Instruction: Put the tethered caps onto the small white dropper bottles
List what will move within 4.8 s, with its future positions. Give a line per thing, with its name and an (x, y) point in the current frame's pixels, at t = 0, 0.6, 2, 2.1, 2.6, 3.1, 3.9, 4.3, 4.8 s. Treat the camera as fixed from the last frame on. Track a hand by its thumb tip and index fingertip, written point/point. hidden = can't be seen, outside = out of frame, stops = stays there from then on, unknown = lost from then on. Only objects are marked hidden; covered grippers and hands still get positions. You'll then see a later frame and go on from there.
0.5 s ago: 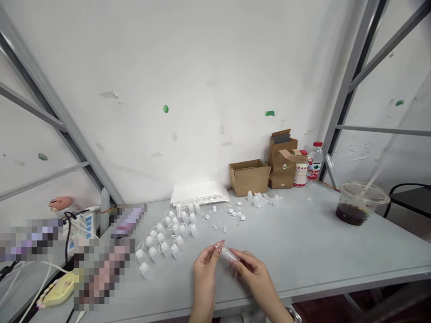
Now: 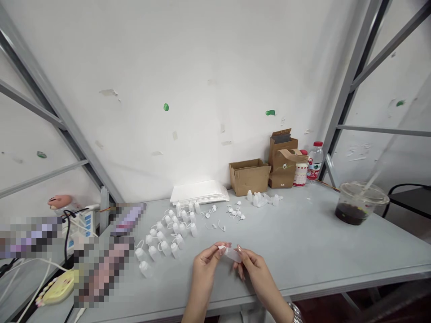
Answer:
small white dropper bottle with cap: (232, 254) (230, 254) (232, 250) (234, 248) (229, 255) (229, 255) (225, 263) (225, 260) (227, 257)
left hand: (224, 248)/(227, 246) (222, 246)/(225, 244) (224, 250)/(226, 256) (222, 247)/(224, 247) (221, 245)/(219, 242) (220, 245)/(217, 238) (212, 242)/(213, 235) (210, 243)/(213, 241) (212, 244)/(214, 244)
right hand: (238, 247)/(233, 263) (233, 255)/(230, 255) (241, 249)/(238, 259) (243, 247)/(240, 261) (234, 256)/(232, 254) (234, 256)/(229, 258) (230, 257)/(235, 273) (232, 256)/(234, 272) (234, 255)/(232, 269)

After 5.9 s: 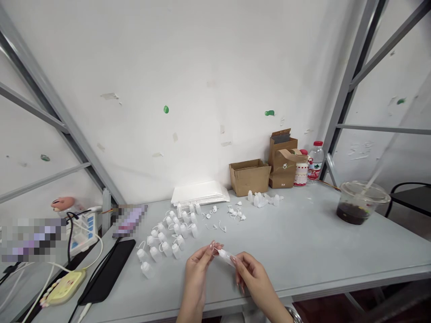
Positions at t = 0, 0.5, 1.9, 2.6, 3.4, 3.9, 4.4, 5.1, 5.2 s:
small white dropper bottle with cap: (227, 257) (226, 257) (227, 258) (166, 261) stops
small translucent dropper bottle: hidden hidden hidden hidden hidden hidden (254, 195) (243, 242) (245, 241)
left hand: (215, 245)/(218, 246) (215, 243)/(218, 245) (232, 261)/(229, 248) (172, 261)/(168, 258) (190, 276)/(179, 264) (246, 209)/(244, 205) (261, 199)/(259, 198) (231, 226)/(231, 228) (229, 227)/(226, 225)

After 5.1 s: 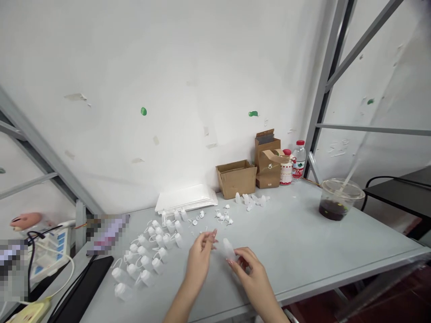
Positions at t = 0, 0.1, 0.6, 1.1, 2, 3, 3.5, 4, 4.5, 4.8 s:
small translucent dropper bottle: (228, 249) (230, 248) (219, 263) (217, 272) (219, 272) (226, 269) (227, 265) stops
thin white cap tether: (210, 240) (208, 234) (211, 249) (212, 255) (212, 250) (214, 247) (207, 248) (212, 246) (210, 247) (212, 253)
left hand: (216, 233)/(217, 234) (215, 233)/(212, 231) (210, 247)/(210, 252) (211, 256)/(209, 259) (215, 258)/(220, 252) (221, 255)/(226, 256) (220, 254)/(226, 251) (222, 255)/(228, 245) (221, 252)/(227, 246) (224, 253)/(232, 251)
right hand: (230, 259)/(228, 256) (229, 256)/(228, 256) (221, 272)/(220, 273) (220, 281)/(221, 284) (221, 275)/(218, 287) (229, 268)/(226, 280) (226, 266)/(224, 268) (229, 263)/(226, 271) (225, 266)/(227, 267) (230, 259)/(228, 272)

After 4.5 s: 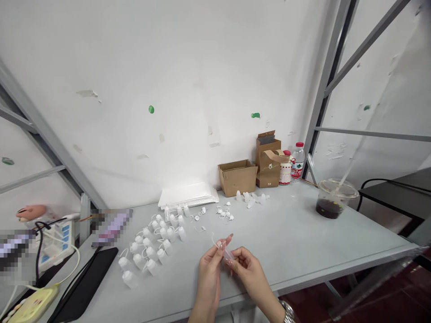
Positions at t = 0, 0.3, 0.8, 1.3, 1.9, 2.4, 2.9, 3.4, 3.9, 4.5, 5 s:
thin white cap tether: (213, 239) (216, 244) (213, 242) (212, 243) (225, 237) (224, 242) (221, 243) (219, 248) (221, 244) (219, 240) (216, 242)
left hand: (224, 244)/(229, 238) (227, 244)/(234, 243) (221, 243)/(225, 237) (223, 245)/(230, 247) (224, 242)/(233, 241) (231, 248)/(237, 245) (225, 245)/(230, 242) (228, 248)/(232, 244) (222, 245)/(229, 246) (226, 246)/(230, 246) (222, 246)/(226, 247)

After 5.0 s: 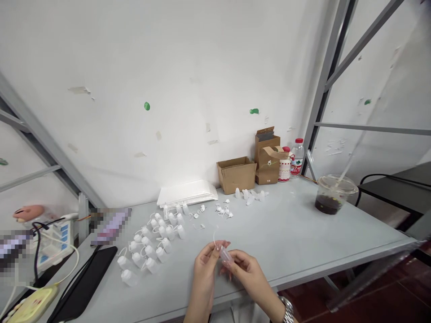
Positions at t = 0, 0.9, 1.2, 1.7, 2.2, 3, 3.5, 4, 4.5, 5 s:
small translucent dropper bottle: (226, 256) (230, 256) (226, 253) (227, 254) (228, 254) (229, 246) (229, 255) (243, 238) (243, 236) (232, 247)
thin white cap tether: (215, 240) (222, 236) (214, 238) (212, 241) (214, 241) (223, 239) (224, 241) (242, 225) (243, 220) (224, 234)
white nozzle cap: hidden hidden hidden hidden hidden hidden hidden hidden (230, 213) (220, 240)
left hand: (220, 244)/(225, 245) (229, 244)/(235, 245) (224, 242)/(227, 242) (223, 242)/(230, 243) (223, 245)/(232, 244) (230, 247)/(237, 247) (223, 239)/(231, 241) (228, 219)/(229, 216) (232, 215)/(233, 214) (222, 240)/(220, 238)
right hand: (225, 259)/(221, 261) (231, 257)/(229, 269) (226, 257)/(224, 254) (230, 255)/(226, 265) (230, 253)/(227, 267) (233, 248)/(228, 261) (232, 252)/(226, 266) (247, 240)/(235, 244) (248, 240)/(235, 246) (231, 252)/(228, 252)

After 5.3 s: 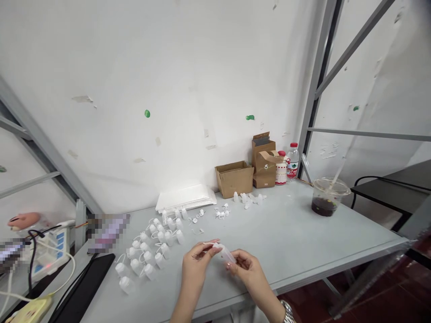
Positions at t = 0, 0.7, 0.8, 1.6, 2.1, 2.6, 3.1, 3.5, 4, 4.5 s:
thin white cap tether: (215, 244) (207, 255) (206, 255) (219, 242) (217, 248) (215, 247) (220, 270) (210, 251) stops
white nozzle cap: (216, 247) (214, 256) (214, 256) (217, 252) (215, 252) (213, 255) (214, 255) (216, 251) stops
left hand: (219, 247)/(218, 247) (215, 256)/(213, 247) (216, 256)/(213, 244) (215, 249)/(217, 245) (214, 250)/(216, 249) (212, 250)/(213, 249) (214, 251)/(215, 252) (222, 258)/(221, 254) (215, 252)/(216, 266) (216, 250)/(217, 261)
right hand: (224, 263)/(225, 263) (222, 272)/(223, 268) (222, 271)/(223, 268) (228, 254)/(222, 267) (230, 252)/(225, 270) (228, 254)/(224, 266) (227, 258)/(226, 271) (229, 256)/(224, 258) (226, 262)/(225, 265) (224, 264)/(224, 265)

